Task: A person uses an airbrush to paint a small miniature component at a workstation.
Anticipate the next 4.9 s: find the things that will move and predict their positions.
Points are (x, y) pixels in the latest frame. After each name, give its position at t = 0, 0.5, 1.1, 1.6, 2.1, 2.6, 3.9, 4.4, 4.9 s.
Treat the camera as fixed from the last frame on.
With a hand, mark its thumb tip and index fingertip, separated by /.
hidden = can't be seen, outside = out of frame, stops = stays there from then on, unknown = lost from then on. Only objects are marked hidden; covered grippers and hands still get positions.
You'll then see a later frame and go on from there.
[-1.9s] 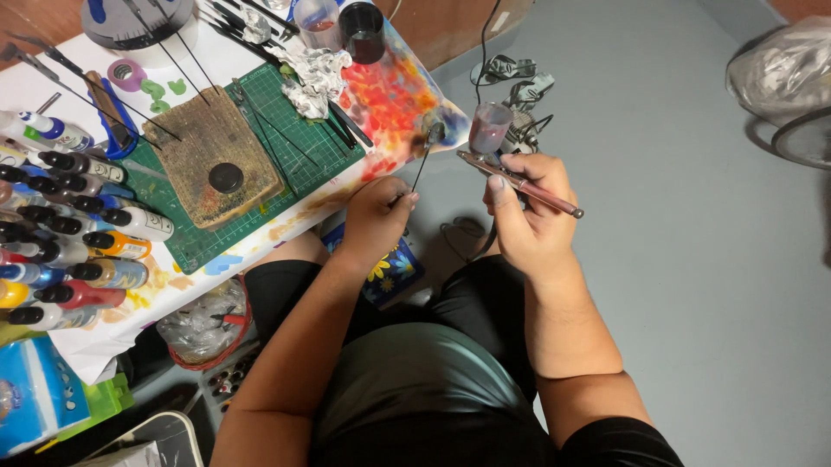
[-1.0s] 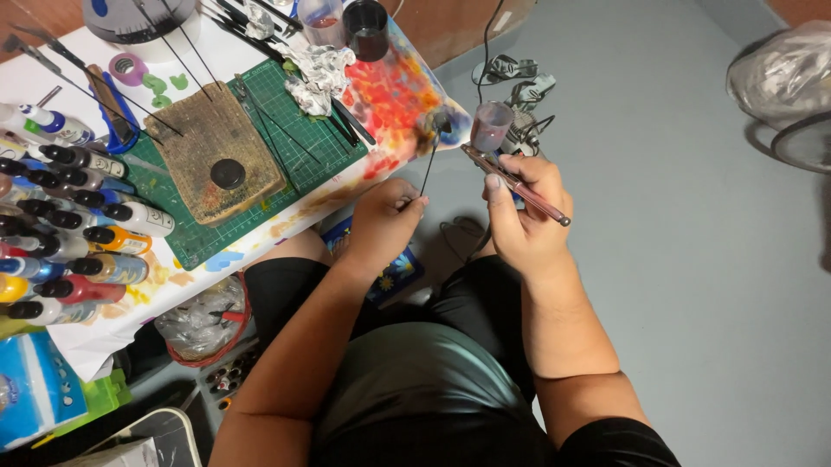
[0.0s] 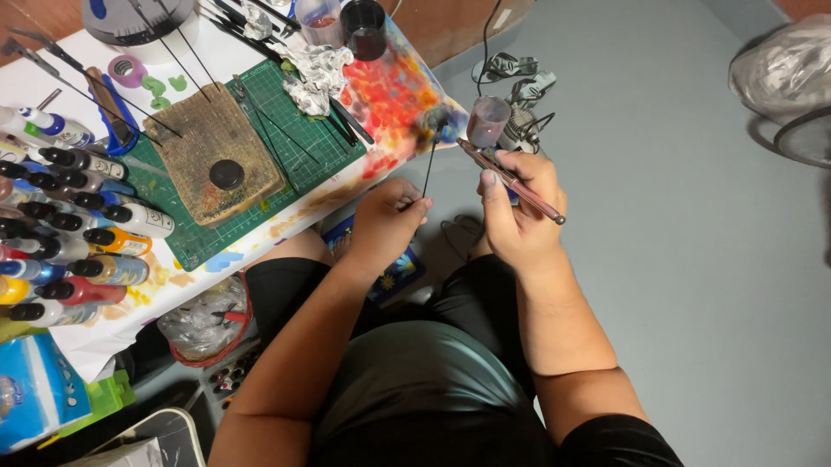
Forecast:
airbrush with paint cup: (509, 178) (541, 173) (525, 182) (526, 175) (525, 173) (520, 178) stops
left hand: (427, 202)/(420, 200) (420, 197)/(417, 197) (422, 191)/(421, 193) (421, 190)/(418, 196) (416, 190)/(414, 196) (415, 188)/(412, 195) (423, 195)/(421, 195) (429, 201)/(429, 198) (433, 204)/(434, 204)
right hand: (492, 172)/(502, 161) (523, 167)/(529, 148) (507, 175)/(516, 163) (508, 171)/(516, 159) (508, 168)/(515, 158) stops

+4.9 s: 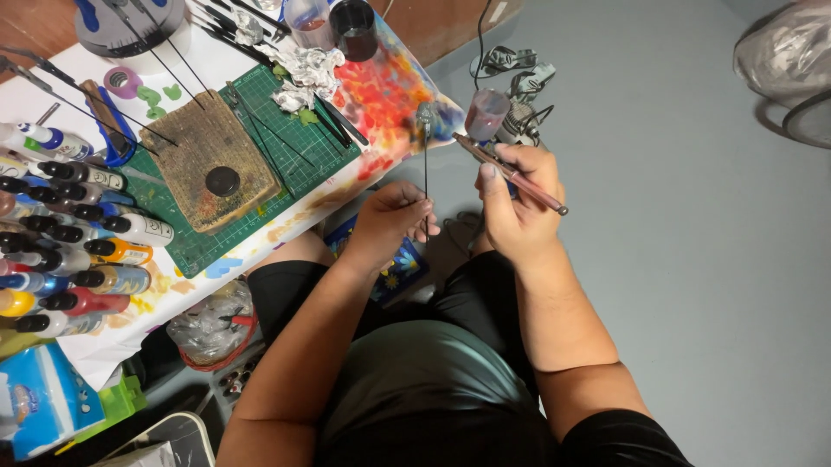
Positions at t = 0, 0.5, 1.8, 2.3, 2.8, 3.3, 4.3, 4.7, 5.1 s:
airbrush with paint cup: (508, 171) (510, 169) (484, 172) (484, 172) (478, 173) (484, 173) (491, 175) (502, 185) (509, 200)
left hand: (429, 203)/(430, 203) (430, 206)/(432, 207) (435, 197)/(433, 209) (436, 199)/(433, 209) (438, 201)/(433, 211) (440, 204)/(433, 212) (435, 206)/(430, 213) (423, 209)/(419, 216) (416, 205)/(409, 212)
right hand: (493, 164)/(503, 154) (496, 161)/(504, 152) (463, 166)/(474, 151) (466, 167)/(477, 152) (459, 168)/(470, 153) (466, 168)/(476, 155) (475, 167)/(484, 150) (487, 176)/(495, 158) (493, 191)/(503, 172)

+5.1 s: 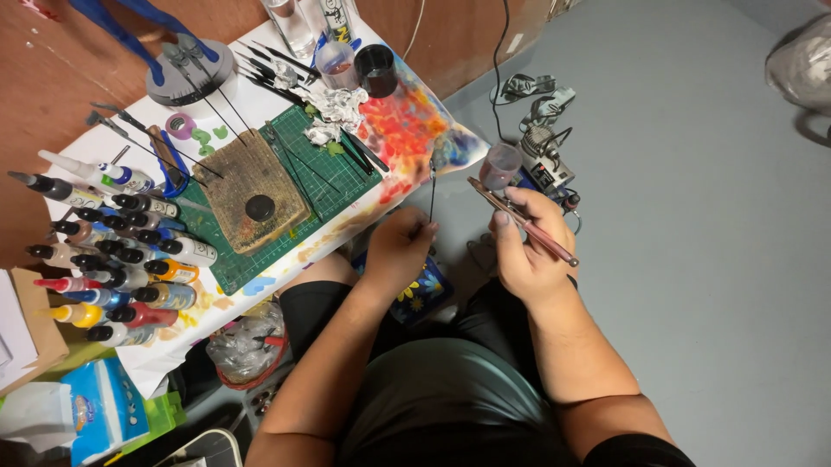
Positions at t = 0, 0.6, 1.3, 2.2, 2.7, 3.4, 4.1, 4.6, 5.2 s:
airbrush with paint cup: (521, 219) (545, 220) (549, 213) (542, 215) (543, 218) (538, 219) (538, 223) (525, 222) (517, 217)
stick with gray miniature part: (432, 192) (439, 195) (143, 137) (193, 151) (191, 160) stops
left hand: (435, 226)/(429, 234) (433, 224)/(422, 235) (187, 165)/(197, 179) (222, 186)/(221, 187) (288, 174)/(282, 185) (318, 160)/(324, 166) (298, 148)/(301, 155) (295, 141)/(297, 149) (284, 138)/(287, 145)
right hand: (505, 211)/(514, 193) (532, 213)/(540, 198) (535, 210)/(544, 194) (527, 214)/(538, 197) (523, 212)/(531, 197) (520, 212)/(528, 196) (520, 219)/(529, 201) (511, 219)/(517, 202) (505, 215)/(507, 197)

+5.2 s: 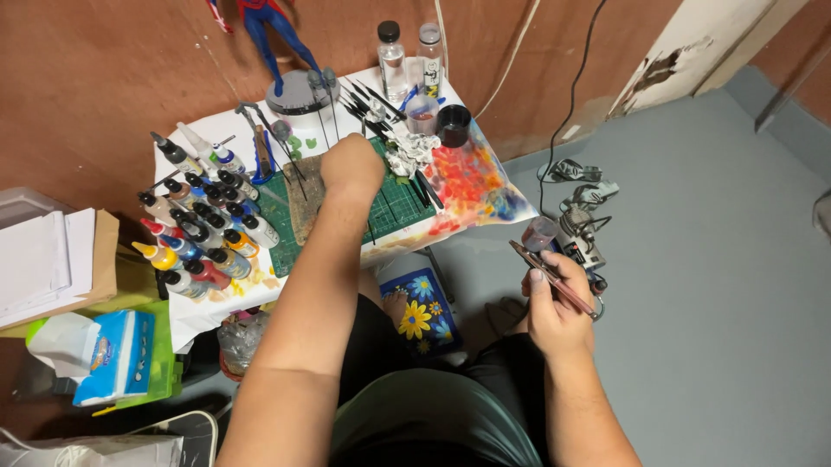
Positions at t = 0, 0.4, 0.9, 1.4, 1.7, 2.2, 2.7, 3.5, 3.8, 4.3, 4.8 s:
airbrush with paint cup: (552, 275) (534, 271) (531, 274) (545, 274) (541, 277) (529, 284) (526, 280) (511, 281) stops
thin black holder stick: hidden (458, 196) (499, 272) (500, 288) (505, 293) hidden hidden (489, 265) (489, 263) stops
small green miniature part: (403, 179) (403, 179) (403, 179) (403, 179) (400, 177) (396, 174) (400, 176) (481, 249) (484, 249) (485, 249) (490, 243)
left hand: (364, 160)/(364, 167) (450, 231)/(451, 223) (495, 282)/(498, 273) (438, 221)/(439, 215) (398, 164)/(401, 161) (394, 175)/(391, 172) (400, 185)/(390, 179) (483, 257)/(478, 233) (485, 257)/(481, 235) (483, 257)/(482, 240) (476, 254)/(476, 240)
right hand: (541, 270)/(546, 255) (517, 262)/(508, 252) (508, 264)/(512, 261) (521, 262)/(520, 269) (517, 268)/(519, 275) (505, 273)/(507, 274) (500, 269)/(503, 271) (483, 267)/(487, 268) (484, 267)/(486, 266) stops

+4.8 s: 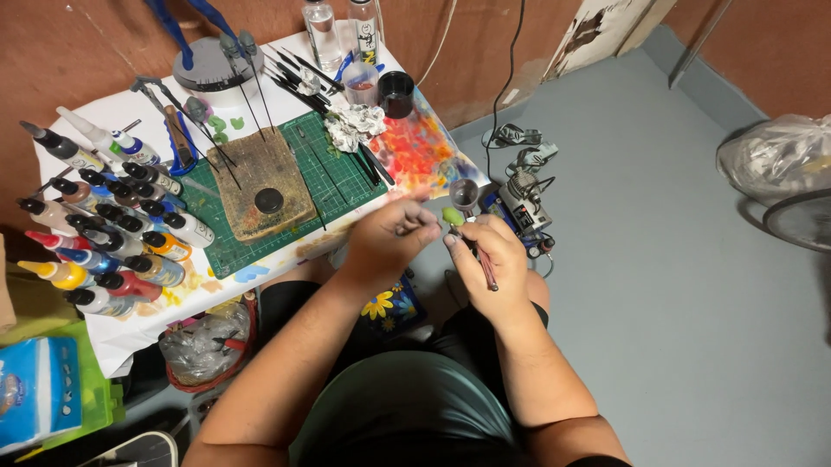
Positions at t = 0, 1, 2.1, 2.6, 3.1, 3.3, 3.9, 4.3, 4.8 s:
airbrush with paint cup: (480, 250) (507, 226) (486, 220) (484, 222) (482, 221) (485, 221) (479, 222) stops
thin black holder stick: (458, 233) (415, 179) (419, 185) stops
small green miniature part: (452, 215) (418, 150) (427, 158) stops
left hand: (439, 228)/(437, 214) (409, 204)/(408, 199) (408, 208)/(407, 204) (407, 211)/(406, 206) (407, 211)/(407, 206) (407, 211)/(406, 208) stops
right hand: (449, 238)/(454, 235) (495, 223)/(502, 203) (474, 215)/(481, 204) (472, 216)/(481, 206) (471, 214)/(479, 205) (472, 215)/(481, 206) (467, 215)/(476, 206) stops

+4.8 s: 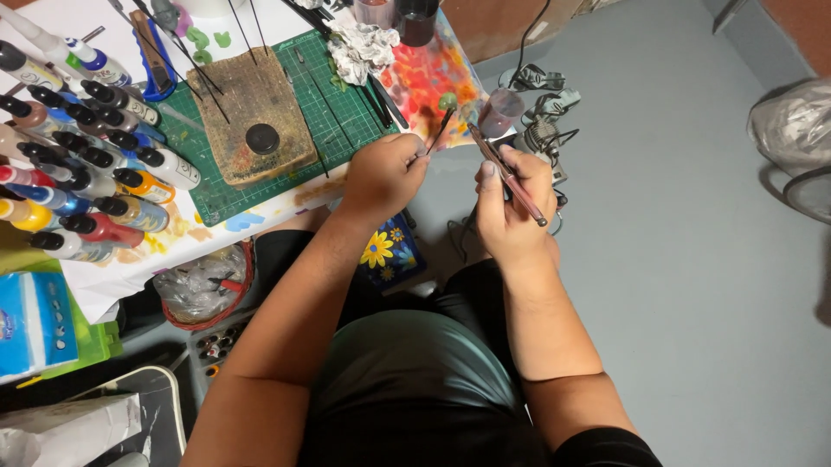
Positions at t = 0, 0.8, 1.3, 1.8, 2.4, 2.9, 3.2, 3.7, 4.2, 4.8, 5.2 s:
airbrush with paint cup: (505, 174) (516, 175) (514, 180) (512, 182) (518, 179) (517, 179) (506, 179) (519, 177) (513, 181) (528, 177) (523, 173)
right hand: (493, 164)/(505, 154) (503, 167)/(516, 155) (500, 173)/(512, 164) (499, 173)/(510, 163) (503, 170)/(517, 158) (504, 171)/(516, 160) (492, 174)/(504, 163) (505, 170)/(517, 160) (500, 173)/(514, 163) (517, 167)/(527, 150) (509, 164)/(522, 151)

